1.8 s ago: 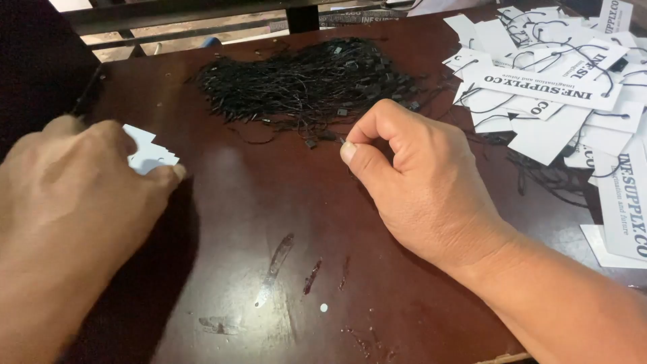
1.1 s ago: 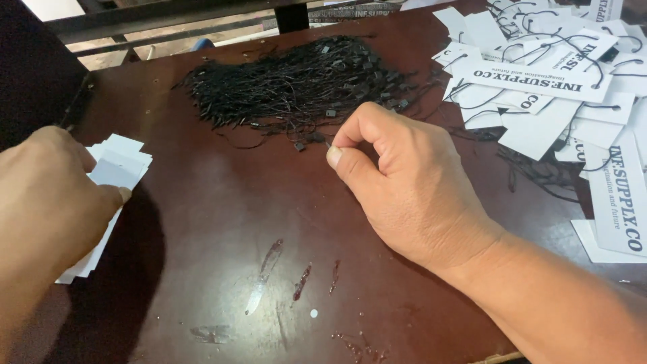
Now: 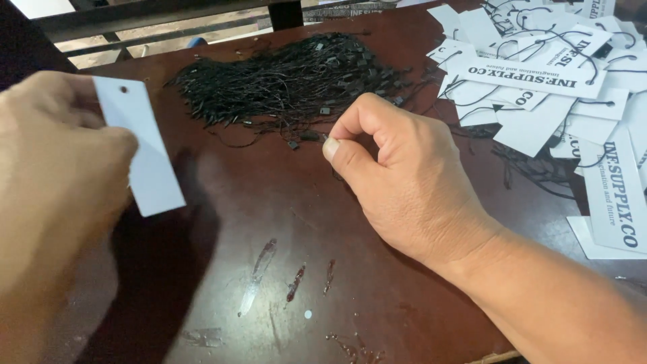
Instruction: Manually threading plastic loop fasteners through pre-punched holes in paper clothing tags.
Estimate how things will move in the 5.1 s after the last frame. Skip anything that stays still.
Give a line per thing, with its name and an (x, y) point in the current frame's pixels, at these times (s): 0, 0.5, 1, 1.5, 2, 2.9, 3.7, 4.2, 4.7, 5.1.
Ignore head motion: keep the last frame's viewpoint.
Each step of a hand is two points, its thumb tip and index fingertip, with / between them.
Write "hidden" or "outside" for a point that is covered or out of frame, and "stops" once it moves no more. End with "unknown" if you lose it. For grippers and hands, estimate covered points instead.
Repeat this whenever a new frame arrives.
white paper clothing tag: (142, 145) (256, 198) (320, 183) (321, 184) (330, 197) (331, 199) (333, 204) (334, 210) (343, 209) (357, 189)
left hand: (112, 147)/(145, 102) (253, 169)/(269, 161) (306, 169)/(333, 132) (314, 152)/(328, 130) (322, 161)/(345, 149) (320, 167)/(342, 142) (321, 176)/(341, 146) (325, 177)/(344, 153) (315, 142)/(330, 156) (330, 128)/(337, 140)
right hand: (335, 145)/(344, 162) (336, 143)/(343, 159) (338, 136)/(344, 150) (342, 131)/(346, 150) (344, 134)/(349, 154) (341, 140)/(345, 162) (340, 138)/(345, 161) (340, 145)/(345, 170) (328, 143)/(338, 164) (350, 131)/(346, 149)

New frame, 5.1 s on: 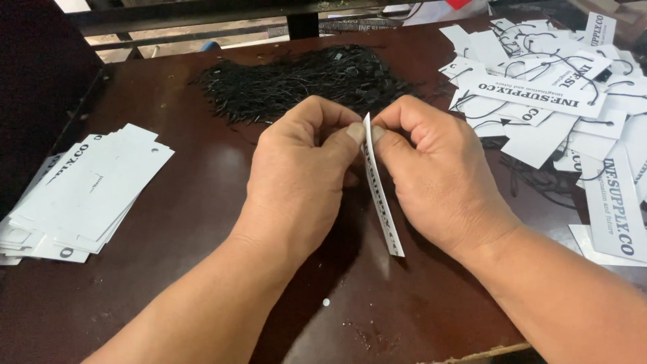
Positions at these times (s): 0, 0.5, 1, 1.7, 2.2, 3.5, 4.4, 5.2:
white paper clothing tag: (380, 187) (387, 181) (364, 163) (365, 167) (390, 130) (481, 100) (547, 128) (547, 128)
black string loop fastener: hidden hidden hidden hidden (368, 102) (453, 65) (510, 136) (510, 136)
left hand: (359, 129)/(365, 140) (340, 130)/(342, 145) (327, 127)/(334, 142) (332, 129)/(339, 139) (329, 123)/(329, 136) (327, 138)/(302, 149) (339, 148)/(341, 164) (403, 181)/(359, 147)
right hand: (375, 133)/(370, 150) (366, 126)/(365, 164) (353, 166)/(343, 162) (367, 176)/(339, 153) (395, 141)/(378, 121) (486, 100)/(499, 95) unknown

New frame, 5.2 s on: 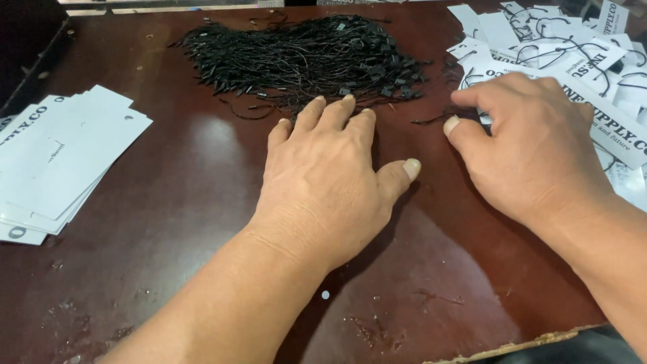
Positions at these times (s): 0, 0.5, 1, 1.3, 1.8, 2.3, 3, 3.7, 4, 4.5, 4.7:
black string loop fastener: hidden hidden hidden hidden hidden hidden (397, 103) (397, 118) (392, 111) stops
left hand: (412, 164)/(364, 125) (366, 144)/(333, 135) (393, 153)/(366, 106) (389, 156)/(356, 133) (385, 155)/(355, 141) (386, 155)/(355, 144) (386, 157)/(356, 145) (353, 123)/(333, 94) (375, 154)/(356, 138) (378, 155)/(344, 139) (378, 156)/(345, 137)
right hand: (458, 122)/(454, 107) (440, 106)/(436, 102) (436, 113)/(429, 116) (458, 103)/(459, 102) (460, 101)/(453, 85) (448, 107)/(437, 102) (437, 105)/(426, 88) (434, 124)/(430, 133) (434, 125)/(427, 129) (449, 110)/(433, 107) (463, 102)/(453, 93)

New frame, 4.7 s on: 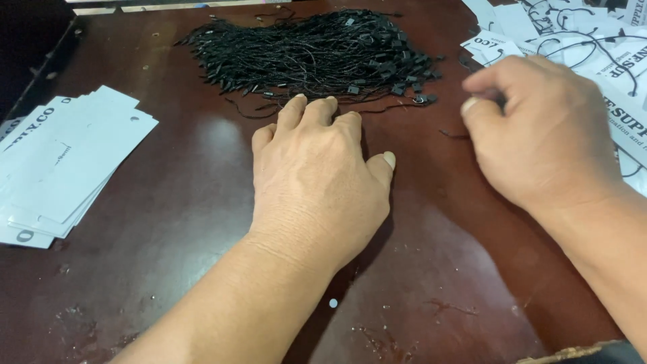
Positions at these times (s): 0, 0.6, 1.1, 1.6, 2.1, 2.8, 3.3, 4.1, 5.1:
black string loop fastener: (403, 114) (405, 117) (427, 104) (415, 122) (434, 85) (435, 93) (411, 110) (402, 140) (413, 141)
left hand: (387, 158)/(352, 139) (386, 159)/(352, 139) (387, 156)/(379, 107) (413, 171)/(415, 79) (360, 115)/(359, 127) (294, 111)/(311, 105) (292, 115)/(311, 107) (357, 127)/(334, 152) (403, 125)/(402, 161)
right hand: (477, 101)/(466, 92) (454, 111)/(446, 104) (461, 104)/(463, 105) (434, 105)/(447, 119) (510, 67)/(516, 75) (549, 55)/(547, 71) (525, 87)/(515, 100) (511, 93)/(496, 84) (429, 130)/(435, 143)

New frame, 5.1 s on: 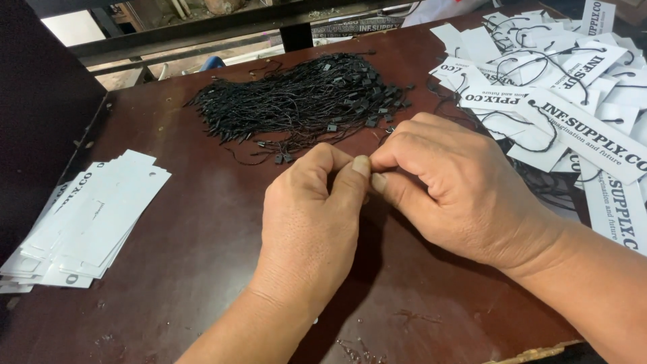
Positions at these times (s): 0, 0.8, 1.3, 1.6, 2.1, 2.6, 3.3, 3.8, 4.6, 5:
white paper clothing tag: (107, 210) (107, 210) (107, 210) (121, 185) (98, 200) (106, 162) (325, 179) (373, 166) (371, 175) (370, 181)
black string loop fastener: (370, 174) (379, 147) (377, 150) (378, 150) (377, 150) (377, 149) (377, 147) (385, 141) stops
left hand: (358, 162)/(362, 192) (357, 165)/(364, 178) (157, 169)/(141, 165) (135, 198)/(88, 203) (101, 167)/(92, 191) (90, 159)/(104, 143) (307, 190)/(331, 146) (373, 170)/(384, 157) (371, 192)/(389, 146) (372, 186)/(392, 151)
right hand: (375, 167)/(381, 177) (377, 159)/(392, 171) (400, 145)/(403, 158) (399, 147)/(403, 159) (398, 148)/(402, 160) (397, 147)/(404, 159) (397, 144)/(399, 154) (394, 145)/(400, 153) (392, 151)/(395, 161) (392, 154)/(393, 163)

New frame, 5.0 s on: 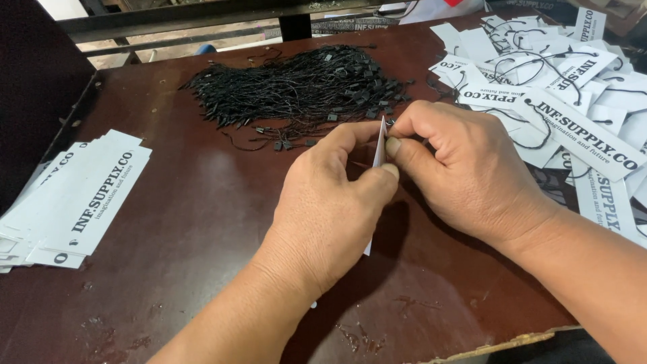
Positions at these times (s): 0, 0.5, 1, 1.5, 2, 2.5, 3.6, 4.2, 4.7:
white paper clothing tag: (377, 167) (384, 187) (381, 188) (412, 196) (412, 189) (409, 181) (412, 126) (420, 120) (455, 111)
black string loop fastener: (389, 125) (391, 124) hidden hidden hidden hidden (407, 109) (417, 107) (452, 73)
left hand: (380, 171)/(398, 139) (373, 134)/(387, 152) (381, 129)/(382, 152) (372, 135)/(372, 155) (375, 137)/(374, 155) (368, 132)/(369, 151) (406, 176)/(414, 164) (417, 198)/(429, 179) (337, 139)/(338, 153)
right hand: (397, 143)/(397, 152) (398, 139)/(402, 149) (404, 142)/(410, 148) (402, 147)/(406, 170) (400, 149)/(396, 156) (394, 175)/(385, 154) (420, 142)/(408, 125) (426, 131)/(431, 70) (460, 104)/(465, 82)

